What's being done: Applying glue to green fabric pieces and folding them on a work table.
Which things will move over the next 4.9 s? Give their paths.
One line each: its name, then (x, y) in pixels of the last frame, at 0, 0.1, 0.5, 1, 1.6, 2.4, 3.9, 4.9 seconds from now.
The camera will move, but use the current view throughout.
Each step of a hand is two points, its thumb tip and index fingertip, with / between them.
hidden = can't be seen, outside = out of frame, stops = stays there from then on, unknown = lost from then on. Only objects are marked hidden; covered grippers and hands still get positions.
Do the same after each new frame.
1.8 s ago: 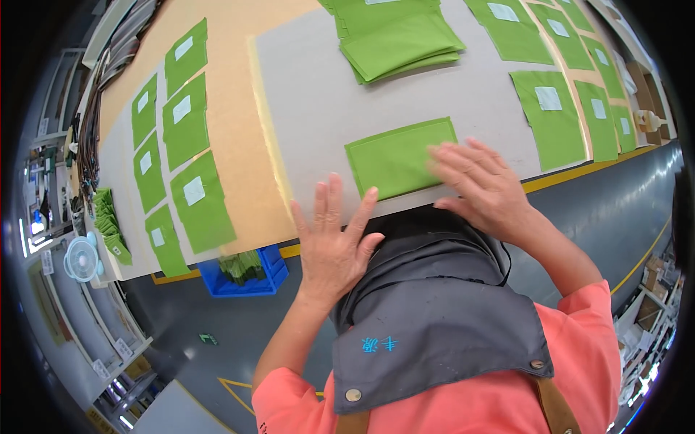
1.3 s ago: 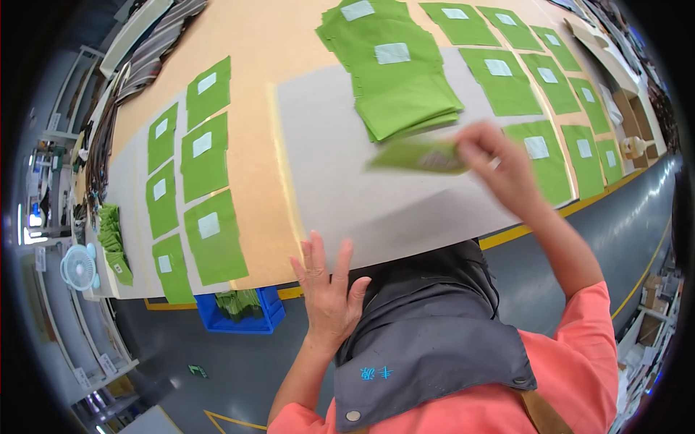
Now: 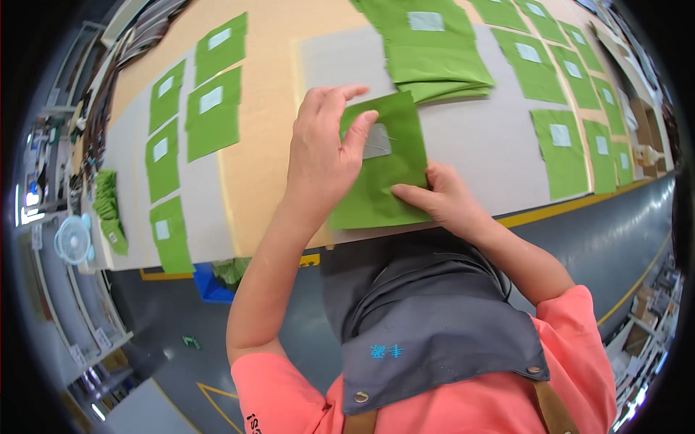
green fabric piece: (378, 163) (415, 177) (436, 179) (436, 189) (443, 181) (437, 181) stops
left hand: (374, 119)/(359, 92) (411, 163)/(392, 115) (424, 226)/(449, 202) (416, 237)/(439, 216) (426, 201)/(421, 182) (408, 182)/(392, 157) (411, 178)/(391, 149) (455, 205)/(452, 174)
right hand: (393, 190)/(388, 178) (433, 191)/(424, 183) (485, 192)/(478, 181) (489, 218)/(477, 215) (475, 190)/(480, 177) (470, 174)/(484, 169) stops

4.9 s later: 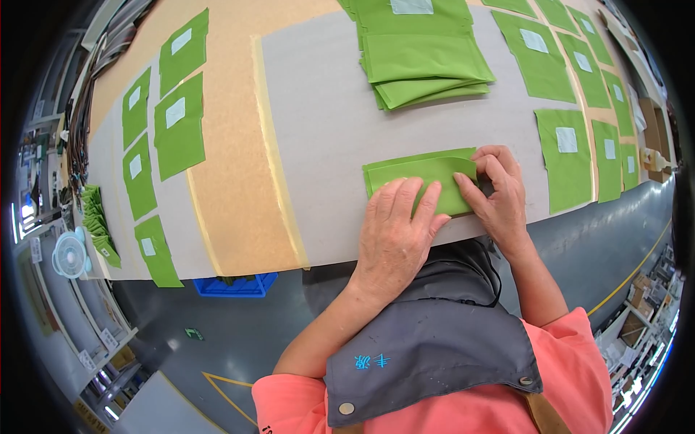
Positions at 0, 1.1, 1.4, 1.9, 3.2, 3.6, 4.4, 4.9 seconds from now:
left hand: (440, 218)/(437, 185) (438, 227)/(433, 185) (437, 227)/(429, 182) (439, 223)/(429, 177) (388, 213)/(403, 175) (370, 224)/(395, 168) (397, 250)/(380, 196) (395, 228)/(378, 176)
right hand: (460, 178)/(475, 176) (459, 206)/(463, 179) (458, 205)/(461, 177) (461, 200)/(461, 175) (470, 200)/(463, 171) (481, 217)/(464, 170) (448, 248)/(460, 169) (436, 223)/(431, 200)

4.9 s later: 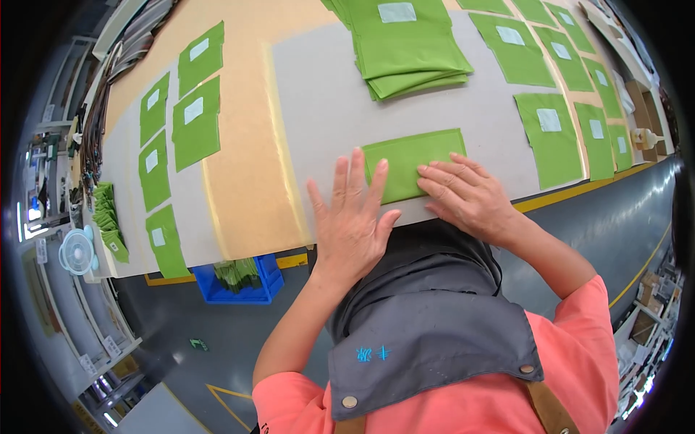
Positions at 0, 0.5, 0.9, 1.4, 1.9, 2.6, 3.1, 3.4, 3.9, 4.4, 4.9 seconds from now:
green fabric piece: (415, 166) (421, 119) (410, 53) stops
green fabric piece: (197, 123) (197, 123) (197, 123) (204, 125) (344, 175) (407, 174) (405, 170) stops
left hand: (392, 210)/(375, 161) (340, 183)/(322, 149) (294, 159)/(274, 135) (225, 151)/(222, 153) (361, 243)/(326, 196) (387, 224)/(384, 205) (371, 178)/(357, 158) (368, 179)/(352, 155) (367, 179)/(351, 153) stops
right hand: (431, 205)/(424, 181) (462, 118)/(460, 110) (431, 73)/(424, 57) (405, 147)/(385, 123) (391, 188)/(377, 185) (450, 198)/(454, 187) (432, 155)/(442, 149) stops

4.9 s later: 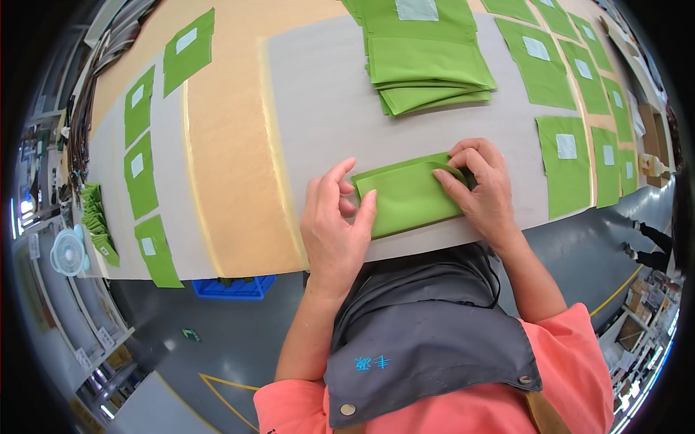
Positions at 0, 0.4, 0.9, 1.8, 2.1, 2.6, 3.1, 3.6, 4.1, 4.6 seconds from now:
left hand: (369, 197)/(353, 164) (431, 223)/(431, 194) (431, 220)/(432, 190) (430, 220)/(429, 189) (425, 219)/(424, 184) (416, 222)/(420, 189) (415, 223)/(422, 189) (414, 222)/(416, 187) (405, 222)/(410, 185) (394, 217)/(397, 186)
right hand: (441, 174)/(455, 170) (442, 173)/(456, 168) (444, 173)/(458, 168) (444, 173)/(456, 170) (444, 174)/(458, 169) (451, 210)/(456, 185) (448, 212)/(448, 181) (449, 212)/(448, 179) (456, 203)/(453, 177) (459, 196)/(455, 174)

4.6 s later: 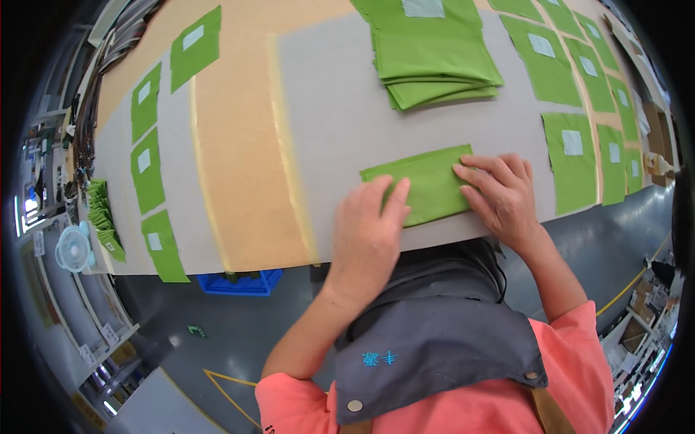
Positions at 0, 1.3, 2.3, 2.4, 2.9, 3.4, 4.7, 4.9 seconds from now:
left hand: (401, 212)/(404, 180) (388, 241)/(363, 191) (392, 249)/(380, 210) (401, 231)/(386, 186) (359, 222)/(328, 180) (400, 224)/(388, 184) (359, 248)/(358, 224) (356, 240)/(355, 217)
right hand: (466, 191)/(462, 168) (440, 225)/(445, 149) (407, 233)/(403, 149) (405, 247)/(403, 165) (479, 178)/(484, 126) (440, 175)/(444, 147) (435, 172)/(447, 148) (434, 170)/(444, 149)

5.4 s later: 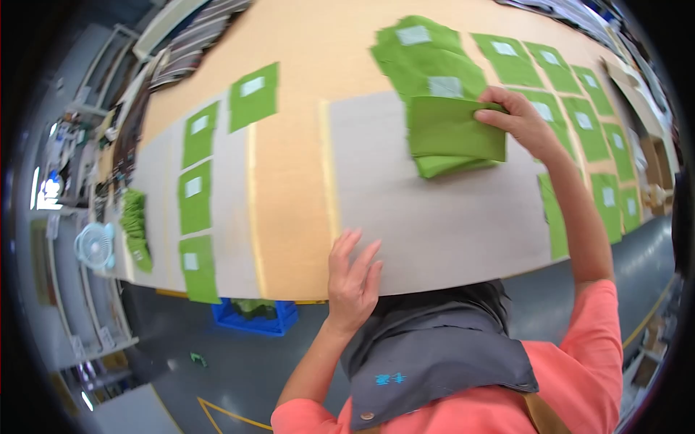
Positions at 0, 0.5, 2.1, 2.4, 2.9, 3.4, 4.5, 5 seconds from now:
green fabric piece: (254, 95) (249, 91) (445, 243) stops
left hand: (375, 259)/(374, 240) (258, 118)/(256, 110) (417, 258)/(408, 235) (411, 244)/(401, 222) (410, 241)/(398, 215) (409, 243)/(397, 216) (451, 269)/(455, 244) (454, 268)/(457, 242)
right hand: (480, 122)/(480, 115) (484, 205)/(481, 180) (470, 246)/(474, 239) (469, 233)/(478, 229) (465, 232)/(476, 228) (465, 233)/(475, 230) (469, 228)/(479, 228) (470, 228)/(481, 228)

